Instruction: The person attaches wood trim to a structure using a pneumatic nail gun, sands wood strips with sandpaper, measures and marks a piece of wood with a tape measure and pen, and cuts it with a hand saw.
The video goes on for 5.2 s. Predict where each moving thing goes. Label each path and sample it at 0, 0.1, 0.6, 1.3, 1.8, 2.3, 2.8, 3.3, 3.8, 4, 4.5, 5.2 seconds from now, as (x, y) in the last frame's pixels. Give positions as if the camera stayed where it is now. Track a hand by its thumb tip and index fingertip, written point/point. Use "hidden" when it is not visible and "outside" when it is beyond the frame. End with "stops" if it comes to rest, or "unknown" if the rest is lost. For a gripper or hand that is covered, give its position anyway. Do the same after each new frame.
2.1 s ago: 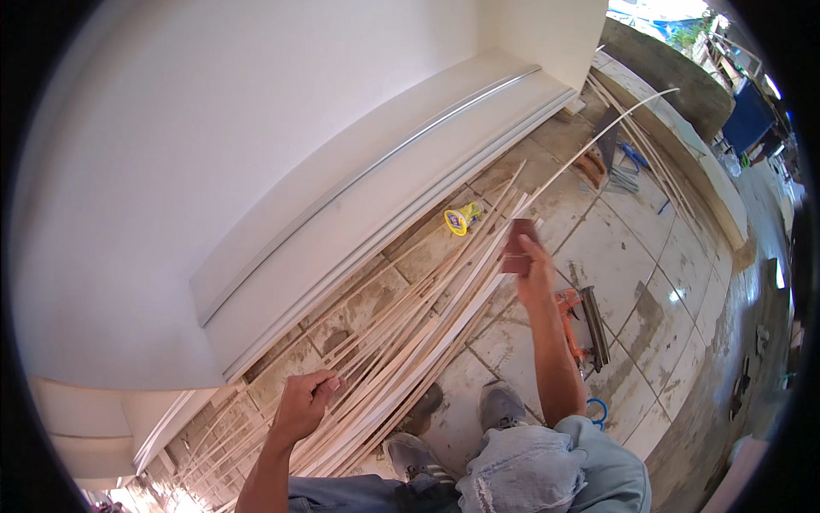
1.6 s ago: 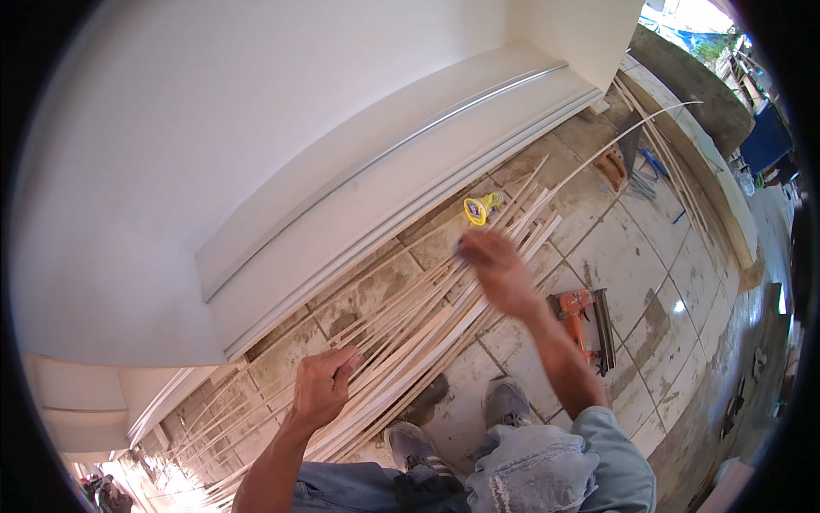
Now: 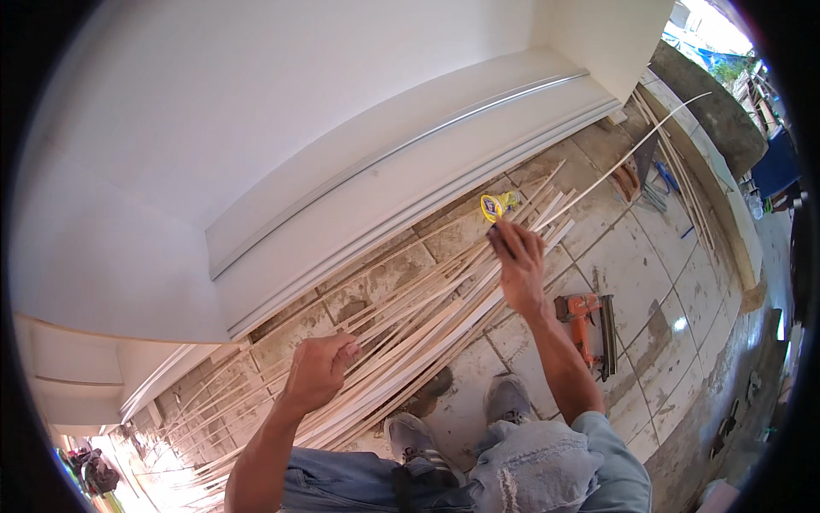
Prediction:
long thin wood trim strip: (484, 267) (481, 266) (473, 262) (459, 277) (418, 300) (457, 278) (495, 241) (468, 207) (427, 209) (426, 215) (449, 215) (469, 197)
folded sandpaper: (497, 240) (413, 302) (491, 240) (390, 324) (428, 277) (373, 316) (433, 273) (559, 272) (613, 364) (617, 350) (614, 366) (635, 359)
left hand: (351, 345)/(354, 347) (360, 344)/(360, 343) (357, 340)/(359, 337) (378, 346)/(389, 347) (363, 340)/(366, 338) (360, 337)/(364, 329) (366, 330)/(371, 329) (306, 313)/(312, 309) (210, 314)/(214, 307) (200, 318)/(206, 313) (201, 305)/(211, 305) (251, 277)/(247, 282)
right hand: (499, 258)/(487, 236) (437, 315)/(413, 290) (494, 268)/(477, 243) (414, 331)/(395, 306) (436, 299)/(418, 275) (413, 328)/(385, 302) (428, 310)/(415, 273) (549, 298)/(553, 269) (611, 367)/(615, 359) (611, 348)/(619, 343) (568, 347)/(581, 337) (610, 323)/(619, 320)

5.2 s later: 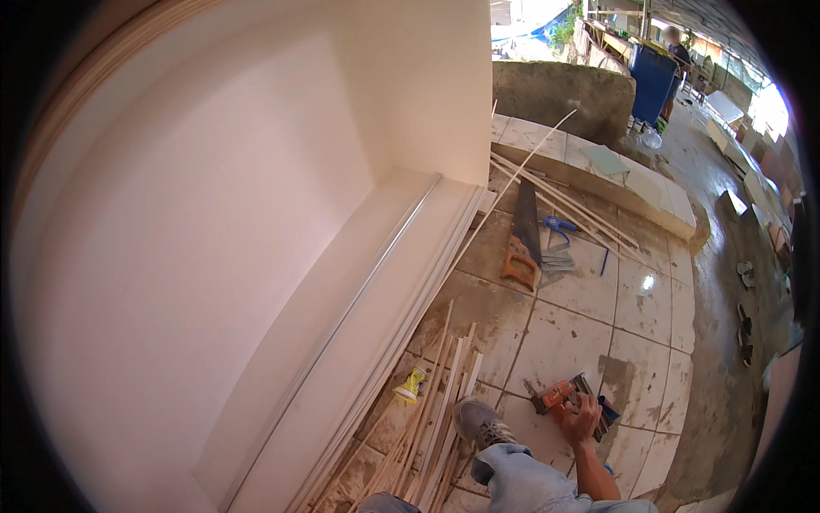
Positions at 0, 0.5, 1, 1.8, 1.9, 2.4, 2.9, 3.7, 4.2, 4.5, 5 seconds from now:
long thin wood trim strip: (391, 357) (388, 348) (393, 344) (253, 386) (238, 378) (166, 320) (93, 462) hidden hidden hidden (55, 409)
left hand: (253, 502)/(252, 506) (289, 473)/(272, 471) (352, 413)/(350, 412) (217, 429)/(216, 425) (192, 429)/(187, 426) unknown
right hand: (567, 406)/(574, 396) (492, 375)/(492, 367) (471, 395)/(468, 387) (390, 250)/(383, 256) (398, 224)/(380, 231) (420, 97)/(406, 105) (393, 74)/(389, 88) (373, 47)/(372, 55) (367, 25)/(360, 31) (368, 23)/(361, 27) (360, 29)/(356, 33)

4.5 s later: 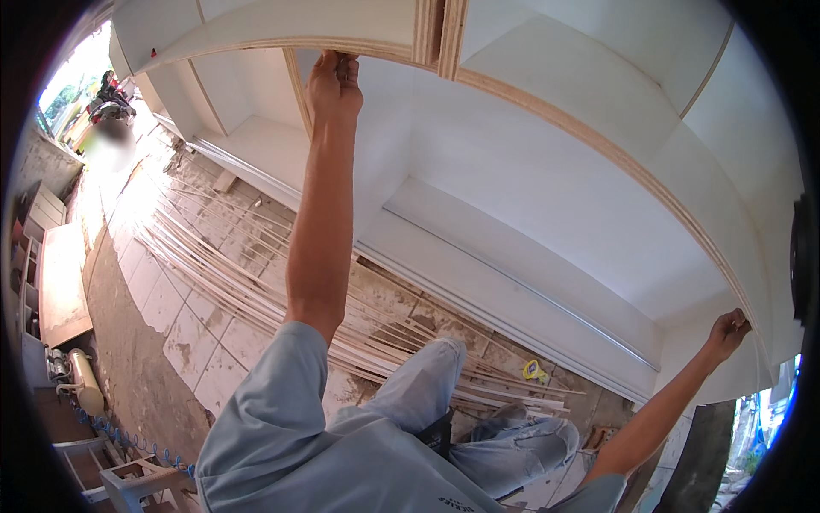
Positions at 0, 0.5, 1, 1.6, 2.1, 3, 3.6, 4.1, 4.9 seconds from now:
long thin wood trim strip: (557, 121) (575, 137) (597, 154) (602, 160) (638, 189) (699, 274) (621, 223) (620, 203) (701, 294)
left hand: (324, 49)/(334, 44) (320, 50)/(327, 44) (324, 51)/(330, 44) (446, 82)/(445, 70) (428, 84)/(433, 75) (549, 143)/(555, 138) (671, 250)/(670, 237) (681, 252)/(686, 249) (607, 213)/(603, 188)
right hand: (748, 322)/(746, 320) (746, 318)/(743, 319) (748, 320)/(747, 317) (746, 318)/(748, 313) (739, 310)/(738, 310) (735, 300)/(736, 295) (728, 332)/(729, 326) (738, 332)/(739, 325) (750, 348)/(747, 344)

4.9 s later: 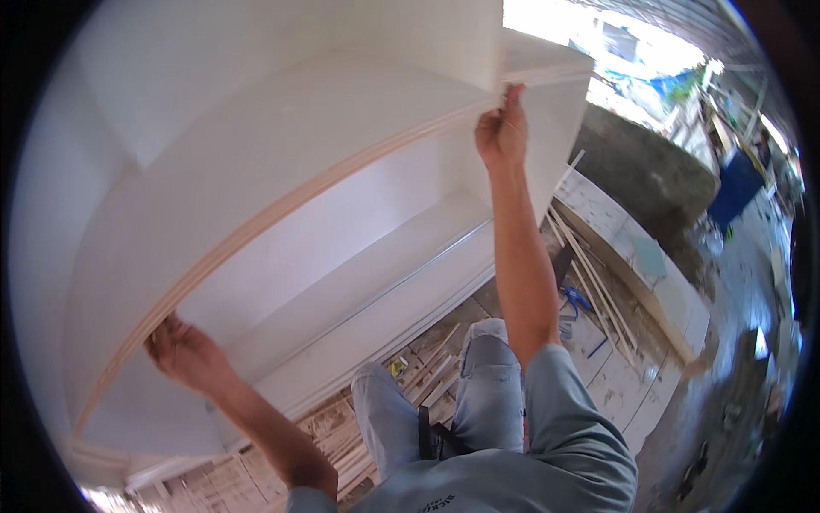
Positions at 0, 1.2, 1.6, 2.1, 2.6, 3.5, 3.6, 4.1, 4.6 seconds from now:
long thin wood trim strip: (301, 200) (431, 106) (444, 103) (519, 90) (552, 66) (560, 76) stops
blue pen: (597, 348) (597, 348) (597, 348) (597, 348) (597, 348) (597, 348) (597, 348) (597, 348) (643, 131)
left hand: (154, 317)/(143, 302) (114, 360)/(111, 346) (117, 355)/(119, 340) (249, 307)/(259, 296) (543, 73)/(576, 75) (536, 77)/(569, 82) stops
right hand: (515, 91)/(506, 94) (569, 86)/(561, 84) (566, 85)/(560, 85) (566, 83)/(558, 83) (554, 77)/(550, 78) (561, 246)/(561, 247) (575, 310)/(580, 313) (572, 382)/(578, 387) (608, 129)/(609, 127)

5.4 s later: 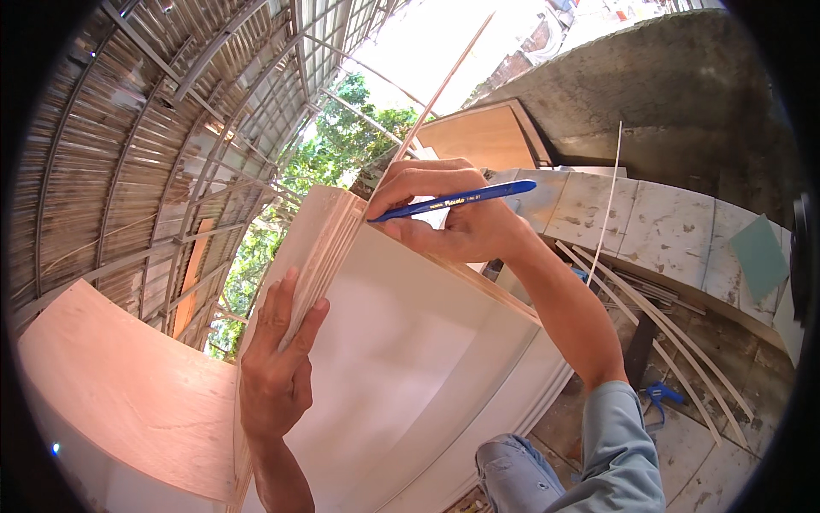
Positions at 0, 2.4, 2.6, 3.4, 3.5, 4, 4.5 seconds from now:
long thin wood trim strip: (305, 308) hidden (303, 280) (383, 266) (394, 265) (347, 275) (331, 319)
blue pen: (451, 201) (665, 467) (665, 467) hidden hidden hidden hidden
hand saw with wooden handle: (618, 400) (618, 400) (612, 404) outside outside hidden hidden
right hand: (391, 230)/(376, 218) (599, 462)/(609, 453) (585, 452)/(591, 444) outside outside unknown

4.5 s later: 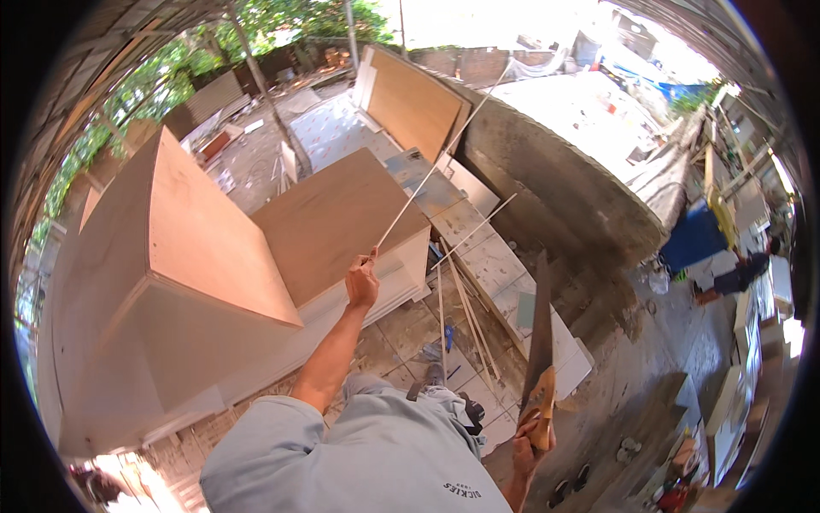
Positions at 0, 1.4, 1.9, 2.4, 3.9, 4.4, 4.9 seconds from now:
long thin wood trim strip: (375, 251) (373, 272) (377, 254) stops
hand saw with wooden handle: (539, 357) (473, 285) (481, 277) (483, 275) (469, 294) (470, 290) (465, 287)
left hand: (368, 267)/(377, 244) (367, 293)/(372, 271) (379, 254)/(376, 252) (376, 255)/(375, 252) (365, 259)/(364, 259) (364, 249)/(364, 258) (371, 254)/(369, 257)
right hand: (522, 435)/(527, 431) (517, 330)/(518, 325) (528, 306)/(529, 302) (532, 300)/(526, 285) (530, 321)/(521, 297) (525, 316)/(516, 292) (520, 317)/(510, 297)

